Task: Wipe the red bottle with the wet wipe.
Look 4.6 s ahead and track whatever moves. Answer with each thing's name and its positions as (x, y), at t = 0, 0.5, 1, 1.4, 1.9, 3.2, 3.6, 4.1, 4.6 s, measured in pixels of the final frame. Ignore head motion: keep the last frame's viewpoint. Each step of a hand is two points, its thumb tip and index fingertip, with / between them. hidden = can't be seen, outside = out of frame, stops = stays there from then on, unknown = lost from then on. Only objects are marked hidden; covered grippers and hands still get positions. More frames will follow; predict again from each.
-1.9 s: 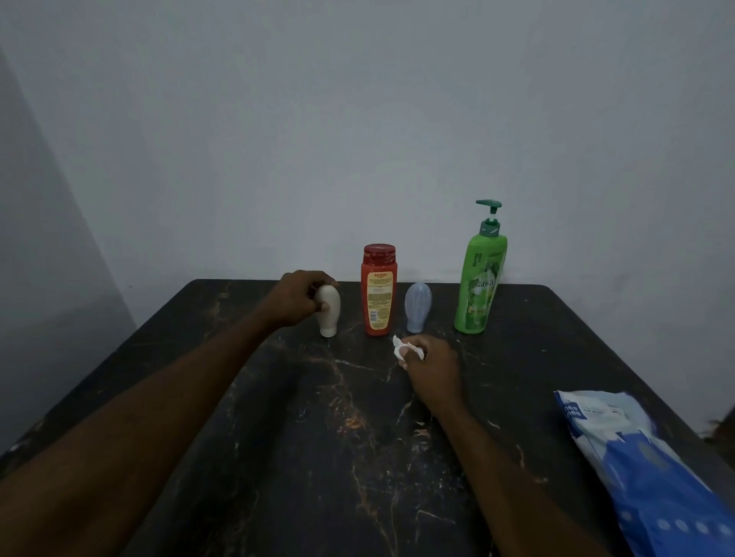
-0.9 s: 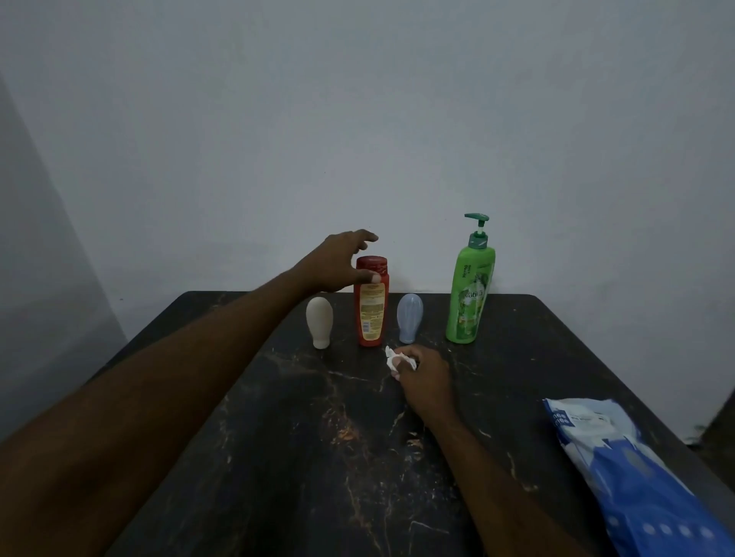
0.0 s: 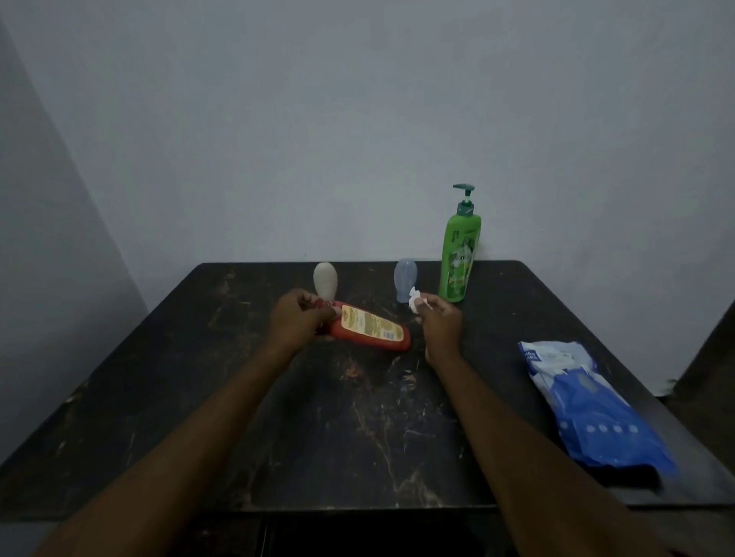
red shampoo bottle: (362, 325) (395, 367) (401, 375) (398, 374) (401, 376) (404, 373) stops
white wet wipe: (416, 300) (440, 340) (454, 364) (447, 366) (419, 377) (370, 385) (440, 362) (431, 360) (371, 366)
left hand: (333, 308)/(322, 304) (367, 393)/(356, 347) (378, 402)/(366, 356) (378, 401)/(367, 355) (377, 403)/(368, 357) (376, 404)/(366, 362) (378, 408)/(368, 361) (378, 409)/(368, 364) (376, 410)/(368, 371)
right hand: (415, 303)/(415, 297) (443, 341)/(443, 330) (463, 362)/(466, 354) (449, 385)/(455, 354) (421, 381)/(422, 374) (375, 388)/(374, 371) (443, 365)/(443, 365) (433, 362)/(434, 355) (370, 386)/(368, 351)

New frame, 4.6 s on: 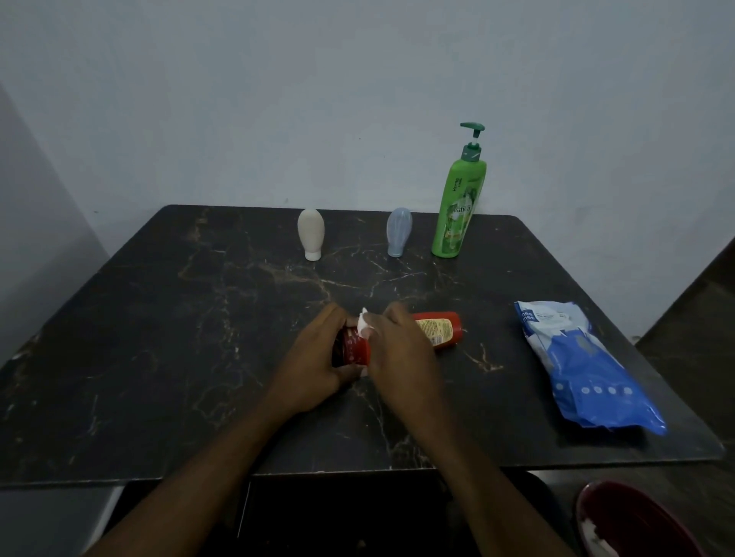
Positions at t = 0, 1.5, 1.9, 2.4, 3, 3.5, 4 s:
white wet wipe: (364, 325) (445, 317) (380, 321) (438, 322) (443, 336) (395, 346) (381, 340)
right hand: (363, 346)/(361, 309) (451, 317)/(450, 311) (387, 324)/(384, 303) (444, 321)/(443, 315) (449, 333)/(447, 334) (401, 348)/(392, 334) (385, 347)/(380, 337)

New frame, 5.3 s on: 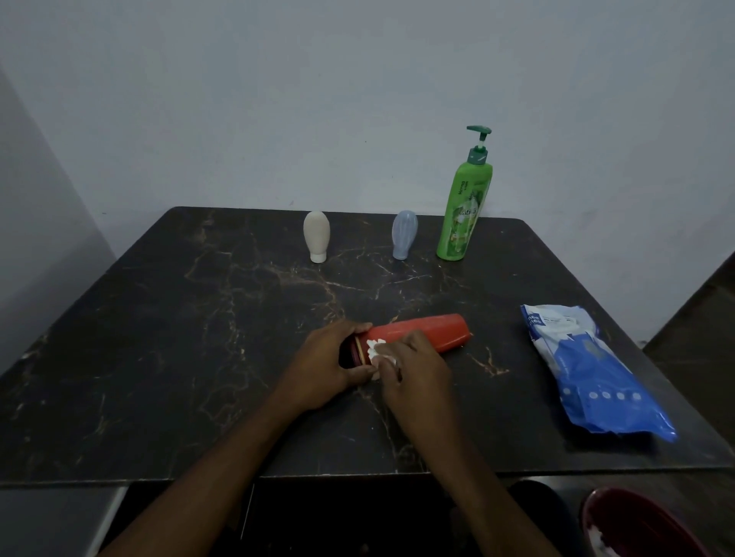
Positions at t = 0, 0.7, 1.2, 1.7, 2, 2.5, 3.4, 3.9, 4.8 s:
white wet wipe: (378, 351) (432, 325) (456, 325) (366, 338) (438, 322) (370, 339) (443, 336) (458, 338) (455, 330)
left hand: (376, 368)/(369, 319) (382, 375)/(372, 321) (382, 377)/(372, 325) (379, 377)/(370, 338) (385, 379)/(374, 337) (379, 378)/(371, 342) (378, 368)/(373, 333) (366, 365)/(368, 348) (363, 341)/(354, 314)
right hand: (379, 355)/(376, 343) (439, 326)/(436, 329) (465, 332)/(460, 328) (373, 359)/(362, 320) (445, 327)/(436, 308) (374, 362)/(369, 326) (451, 339)/(447, 322) (463, 338)/(462, 331) (462, 322)/(460, 313)

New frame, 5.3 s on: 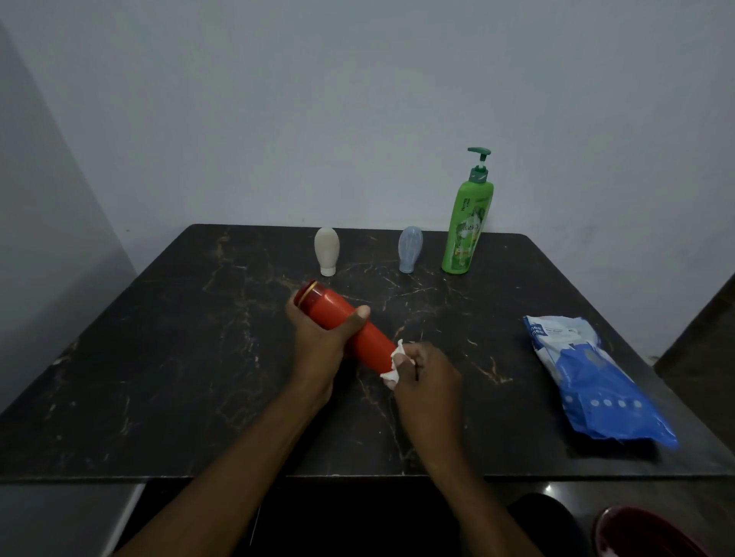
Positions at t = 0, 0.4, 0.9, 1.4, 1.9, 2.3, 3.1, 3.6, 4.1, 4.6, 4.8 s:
red shampoo bottle: (350, 330) (379, 326) (375, 354) (372, 355) (369, 356) (369, 358) (368, 357) (367, 358) stops
white wet wipe: (395, 364) (408, 373) (426, 362) (412, 339) (410, 337) (412, 347) (416, 343) (421, 364) (420, 373) (413, 347) (414, 372)
left hand: (369, 310)/(304, 285) (401, 345)/(380, 290) (403, 374)/(384, 337) (403, 374)/(380, 339) (405, 373)/(380, 345) (404, 376)/(378, 344) (403, 376)/(381, 341) (397, 370)/(383, 341) (405, 375)/(384, 338) (410, 379)/(381, 343) (411, 379)/(381, 341)
right hand: (400, 353)/(396, 353) (411, 363)/(404, 355) (432, 363)/(422, 353) (421, 340)/(414, 330) (416, 337)/(416, 325) (418, 348)/(414, 337) (421, 349)/(414, 338) (426, 356)/(422, 352) (422, 368)/(418, 364) (414, 354)/(414, 330) (413, 375)/(410, 353)

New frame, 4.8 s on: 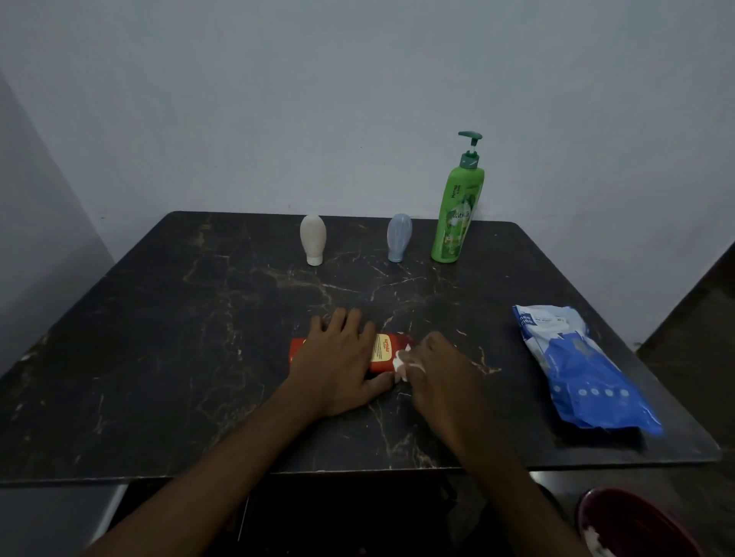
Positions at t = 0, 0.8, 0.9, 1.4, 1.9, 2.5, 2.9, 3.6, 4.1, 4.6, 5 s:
red shampoo bottle: (350, 353) (349, 353) (351, 353) (360, 357) (362, 341) (358, 339) (359, 344) (357, 343) (355, 342) (355, 343) (331, 301)
white wet wipe: (402, 364) (399, 360) (399, 350) (419, 333) (436, 336) (406, 356) (405, 358) (405, 376) (402, 358) (400, 345) (440, 357)
left hand: (399, 371)/(369, 332) (400, 373)/(371, 326) (401, 375)/(372, 328) (402, 386)/(377, 331) (384, 363)/(363, 310) (385, 359)/(360, 308) (388, 364)/(364, 315) (385, 362)/(361, 314) (385, 361)/(361, 313) (385, 362)/(364, 313) (358, 300)/(331, 270)
right hand: (402, 367)/(399, 344) (404, 365)/(403, 348) (396, 364)/(400, 336) (413, 326)/(406, 334) (446, 323)/(435, 318) (407, 346)/(406, 332) (416, 342)/(407, 336) (406, 368)/(405, 355) (400, 346)/(396, 331) (406, 348)/(404, 332) (448, 349)/(450, 344)

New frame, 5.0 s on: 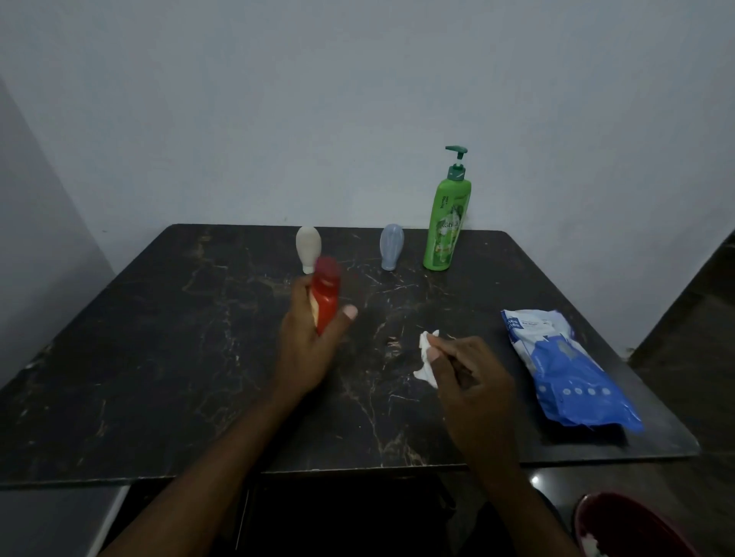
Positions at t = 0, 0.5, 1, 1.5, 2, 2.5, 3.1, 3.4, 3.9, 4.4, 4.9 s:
red shampoo bottle: (324, 308) (334, 335) (338, 346) (340, 346) (342, 347) (340, 352) (342, 352) (346, 352) (350, 352) (348, 347) (347, 354)
white wet wipe: (427, 358) (384, 355) (386, 357) (377, 355) (375, 360) (384, 374) (382, 361) (383, 338) (384, 367) (383, 365) (402, 358)
left hand: (350, 306)/(324, 278) (338, 306)/(340, 308) (345, 316)/(331, 325) (348, 317)/(335, 329) (349, 318)/(339, 329) (347, 321)/(339, 333) (351, 322)/(338, 331) (358, 324)/(343, 333) (360, 325)/(345, 338) (358, 319)/(343, 331) (372, 332)/(337, 330)
right hand: (435, 351)/(436, 346) (393, 348)/(389, 329) (395, 370)/(391, 351) (383, 367)/(378, 347) (375, 372)/(373, 361) (384, 385)/(378, 372) (388, 370)/(383, 355) (391, 342)/(389, 334) (393, 373)/(391, 366) (393, 364)/(388, 363) (416, 348)/(408, 342)

